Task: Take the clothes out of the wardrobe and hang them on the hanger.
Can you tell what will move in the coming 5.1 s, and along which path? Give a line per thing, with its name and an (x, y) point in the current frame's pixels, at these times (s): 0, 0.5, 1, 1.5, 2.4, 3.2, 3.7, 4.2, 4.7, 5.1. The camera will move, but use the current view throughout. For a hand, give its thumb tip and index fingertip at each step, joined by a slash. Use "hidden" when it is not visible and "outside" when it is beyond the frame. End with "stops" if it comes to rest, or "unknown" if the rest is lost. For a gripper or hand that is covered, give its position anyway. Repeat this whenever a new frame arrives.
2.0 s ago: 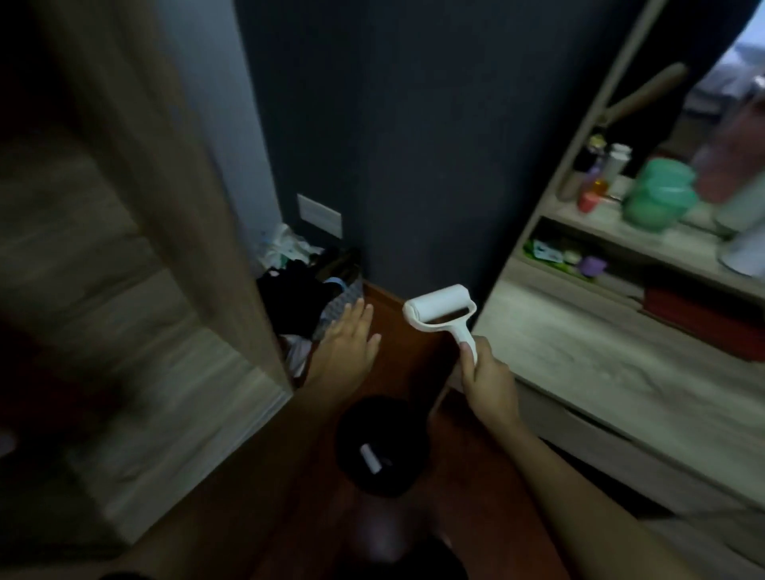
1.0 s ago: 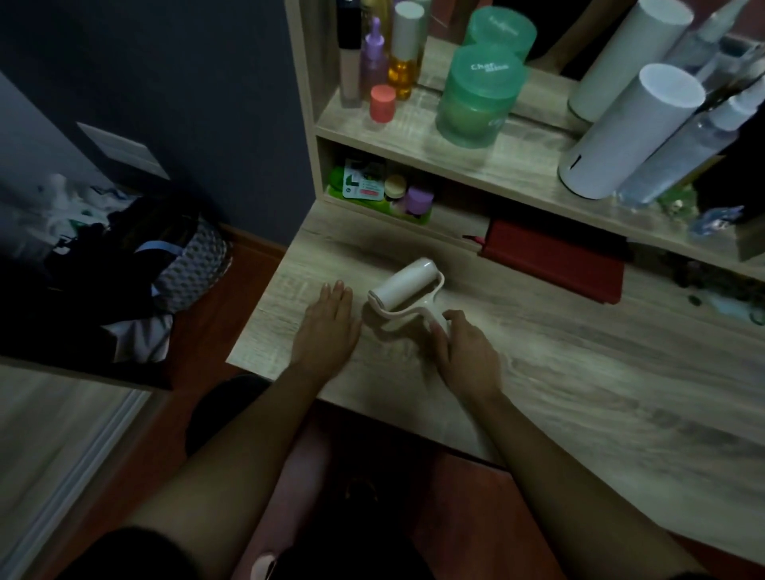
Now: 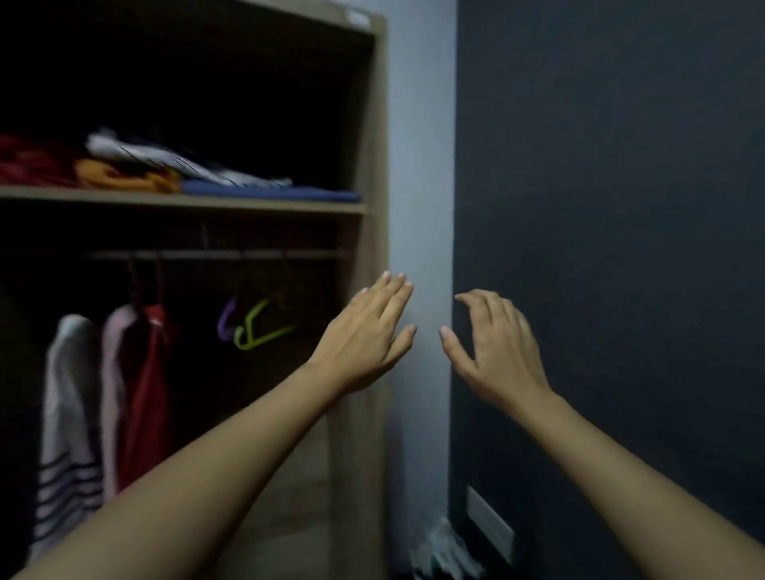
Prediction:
folded black-and-white patterned garment: (179, 161) (179, 161) (210, 169) (218, 163) (194, 160) (296, 177) (293, 181) (262, 175) (279, 175) (279, 175)
orange T-shirt: (126, 177) (126, 177) (126, 177) (126, 177) (126, 177) (126, 177) (126, 177) (126, 177) (157, 144) (118, 98)
left hand: (401, 320)/(391, 282) (180, 197)/(183, 164) (175, 158)/(174, 138) (175, 136)/(170, 124) (143, 143)/(142, 122) (244, 183)/(250, 166) (228, 176)/(260, 166) (164, 153)/(177, 112) (144, 117)/(134, 90) (49, 21)/(44, 9)
right hand: (435, 322)/(451, 294) (253, 210)/(261, 191) (234, 180)/(226, 149) (234, 184)/(232, 150) (217, 147)/(199, 126) (325, 180)/(312, 159) (341, 186)/(309, 167) (250, 173)/(259, 141) (202, 201)/(206, 167) (168, 182)/(187, 120)

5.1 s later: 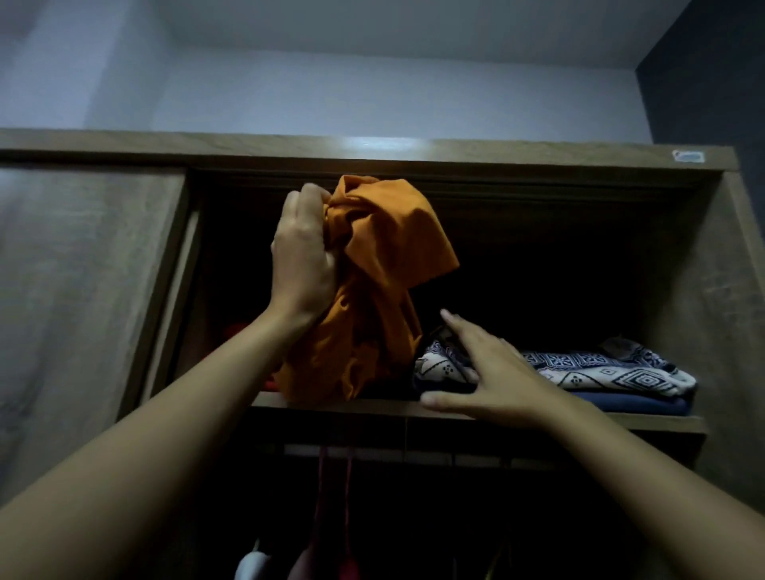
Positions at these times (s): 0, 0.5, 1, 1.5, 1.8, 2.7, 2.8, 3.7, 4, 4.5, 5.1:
orange T-shirt: (365, 287) (103, 486) hidden hidden hidden hidden hidden hidden hidden hidden hidden
left hand: (330, 220)/(329, 210) (243, 253)/(224, 234) outside outside outside outside outside outside outside outside outside
right hand: (424, 399)/(438, 305) (320, 427)/(304, 380) (350, 505)/(352, 493) outside outside outside outside outside outside outside outside

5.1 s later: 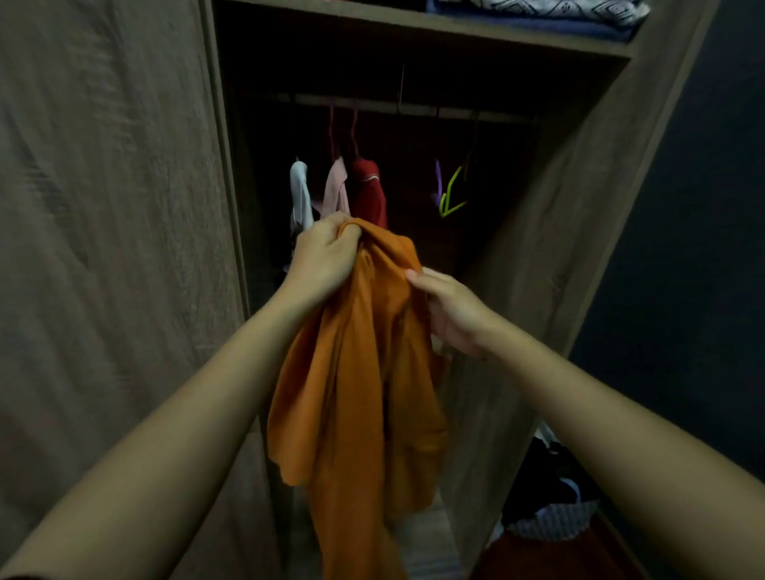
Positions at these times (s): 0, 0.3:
orange T-shirt: (359, 389) (334, 382)
left hand: (356, 220)/(370, 235) (326, 217)/(343, 213)
right hand: (403, 273)/(381, 288) (407, 406)/(394, 388)

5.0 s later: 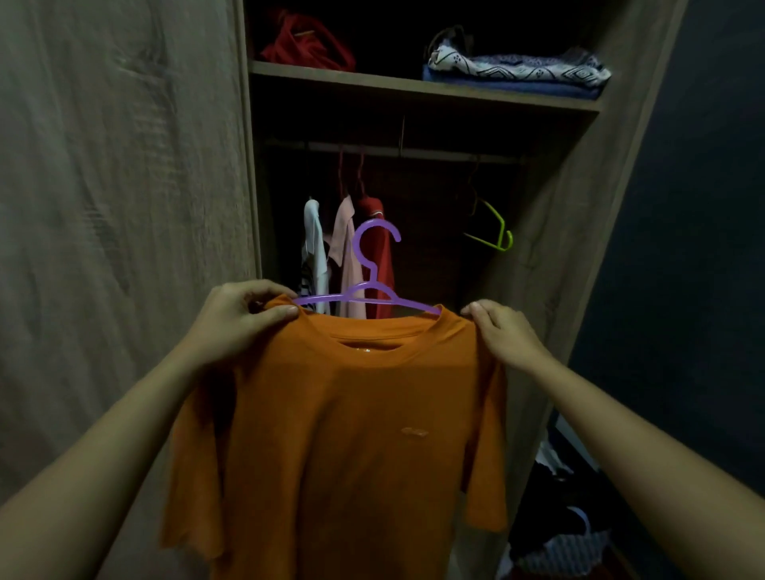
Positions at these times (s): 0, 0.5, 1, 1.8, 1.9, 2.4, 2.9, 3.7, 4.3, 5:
orange T-shirt: (347, 448) (424, 366) (447, 283) (444, 242) (448, 245) (450, 256) stops
red polo shirt with yellow trim: (307, 44) (307, 44) (307, 44) (307, 44) (307, 44) (307, 44) (358, 45) (369, 97) (409, 288) (354, 352)
purple plastic hanger: (371, 291) (444, 261) (445, 206) (424, 156) (424, 155) hidden hidden hidden hidden hidden
left hand: (300, 309)/(305, 296) (413, 282)/(402, 265) (401, 219)/(372, 198) (388, 229)/(371, 198) (388, 230)/(370, 200) (381, 42)/(371, 18) (363, 52)/(358, 17) (364, 97)/(355, 19) (368, 311)/(364, 267) (339, 191)/(330, 206)
right hand: (469, 303)/(461, 309) (427, 271)/(411, 287) (431, 224)/(430, 229) (421, 196)/(415, 201) (418, 196)/(410, 204) (425, 125)/(432, 92) (436, 97)/(433, 66) (372, 113)/(389, 46) (434, 277)/(428, 248) (425, 316)/(422, 304)

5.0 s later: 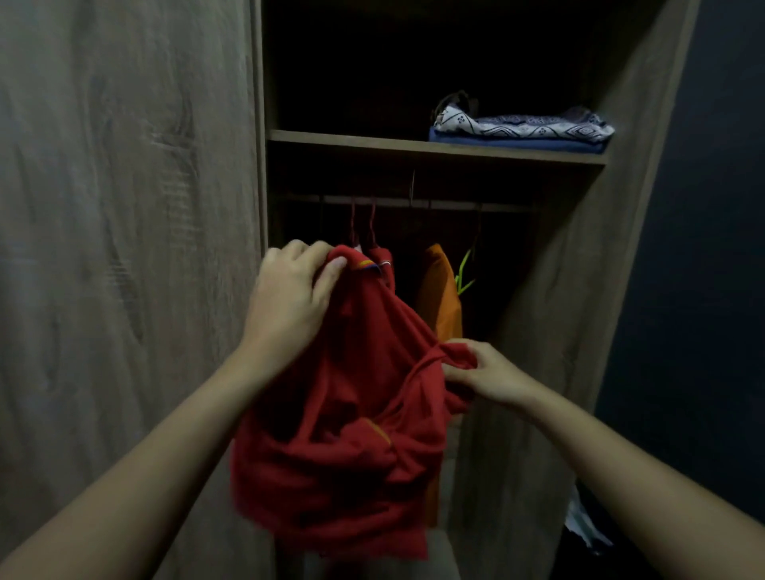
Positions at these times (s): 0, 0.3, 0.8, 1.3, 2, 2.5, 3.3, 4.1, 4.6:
red polo shirt with yellow trim: (353, 413) (375, 456) (358, 464) (323, 467) (371, 494) (449, 460) (564, 393) (551, 419) (491, 458)
lime green plastic hanger: (464, 273) (464, 273) (464, 273) (464, 273) (464, 273) (464, 273) (485, 225) (451, 267) (423, 348)
left hand: (339, 252)/(331, 266) (323, 263)/(340, 250) (358, 256)/(348, 259) (298, 262)/(301, 254) (270, 373)/(313, 353) (400, 356)/(415, 351) (488, 260)/(477, 236) (413, 270)/(412, 266) (362, 352)/(371, 343)
right hand: (430, 372)/(427, 360) (414, 385)/(403, 367) (372, 398)/(393, 335) (398, 384)/(375, 353) (483, 365)/(455, 367) (547, 347)/(525, 346) (573, 308)/(563, 285) (563, 329)/(559, 308) (469, 346)/(458, 324)

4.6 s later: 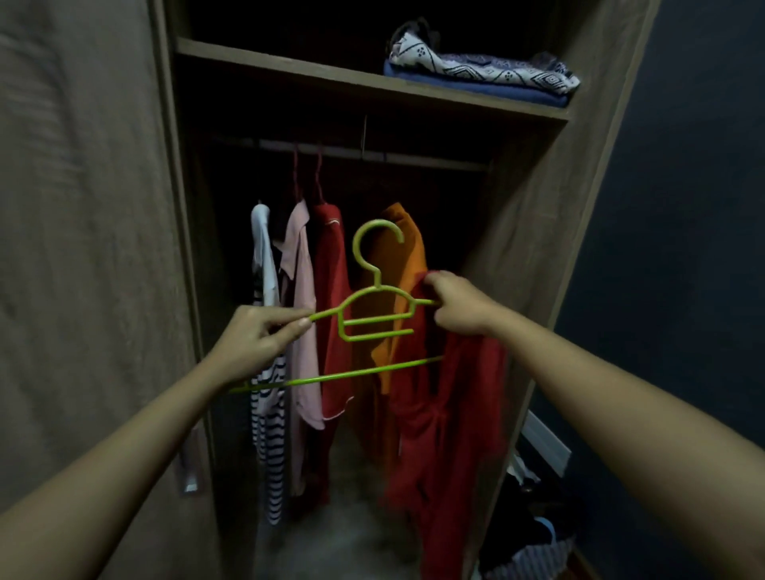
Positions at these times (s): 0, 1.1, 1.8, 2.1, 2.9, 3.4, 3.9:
red polo shirt with yellow trim: (448, 431) (412, 513) (336, 477) (308, 456) (389, 424) (467, 359) (464, 293)
lime green plastic hanger: (377, 317) (384, 372) (344, 320) (322, 288) (432, 276) (463, 223) (443, 174)
left hand: (307, 324)/(318, 313) (236, 441)/(264, 416) (241, 329)/(245, 324) (215, 303)/(219, 290) (385, 298)/(362, 297) (419, 229)/(384, 215) (424, 235)/(402, 204)
right hand: (426, 313)/(414, 290) (411, 338)/(408, 320) (453, 323)/(444, 340) (460, 355)/(454, 335) (426, 279)/(413, 284) (453, 260)/(451, 247) (443, 206)/(438, 201)

